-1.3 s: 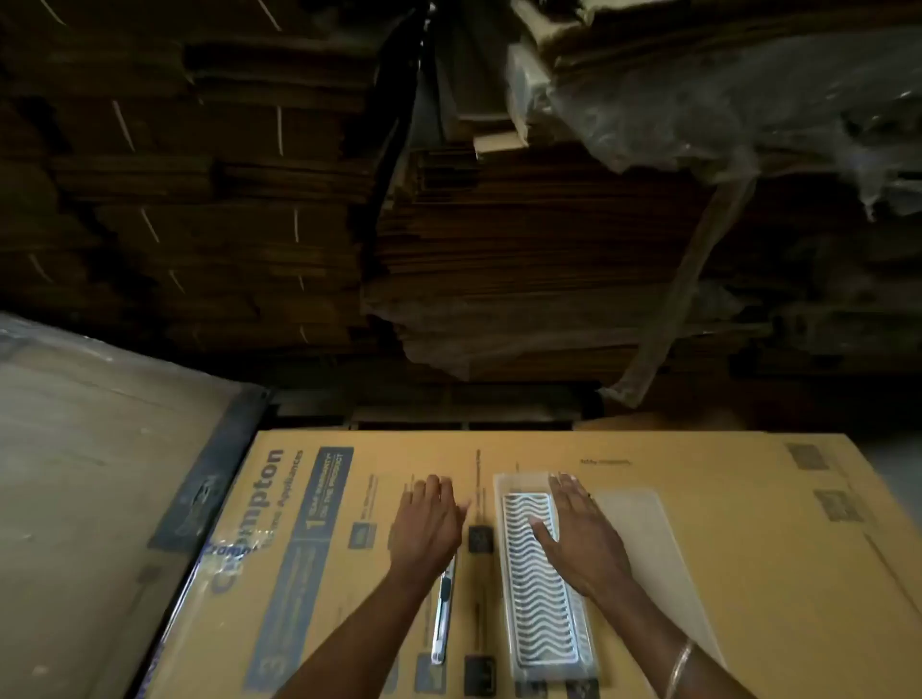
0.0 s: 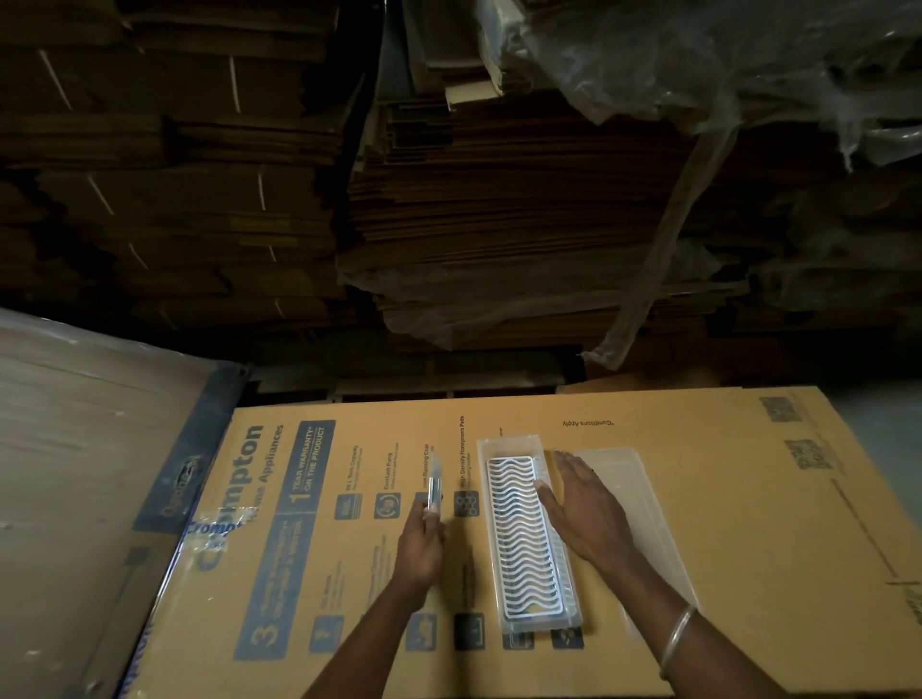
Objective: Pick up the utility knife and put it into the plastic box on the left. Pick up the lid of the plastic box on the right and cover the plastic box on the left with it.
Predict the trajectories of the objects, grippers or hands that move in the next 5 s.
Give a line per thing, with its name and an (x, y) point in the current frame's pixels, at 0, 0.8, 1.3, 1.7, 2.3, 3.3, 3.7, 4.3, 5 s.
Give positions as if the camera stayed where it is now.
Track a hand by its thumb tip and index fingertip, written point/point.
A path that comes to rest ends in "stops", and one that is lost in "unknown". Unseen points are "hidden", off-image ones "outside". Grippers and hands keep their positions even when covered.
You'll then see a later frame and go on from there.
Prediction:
silver utility knife: (434, 507) (465, 515) (523, 509) (527, 525) hidden (521, 532) stops
translucent plastic lid: (643, 533) (643, 533) (643, 533) (643, 533) (646, 530) (592, 512) (520, 531) stops
left hand: (438, 502)/(446, 506) (468, 519)/(459, 477) (522, 491)/(518, 516) (510, 507)/(518, 516) (509, 504)/(509, 493) (484, 532)/(480, 535) (500, 588)/(493, 593) (510, 633)/(490, 602) (509, 627)/(482, 525)
right hand: (541, 481)/(558, 448) (543, 483)/(558, 450) (594, 489)/(611, 463) (626, 509)/(646, 489) (612, 549)/(647, 514) (549, 516)/(601, 465) (488, 538)/(534, 474) (496, 521)/(530, 476) (523, 510)/(530, 431)

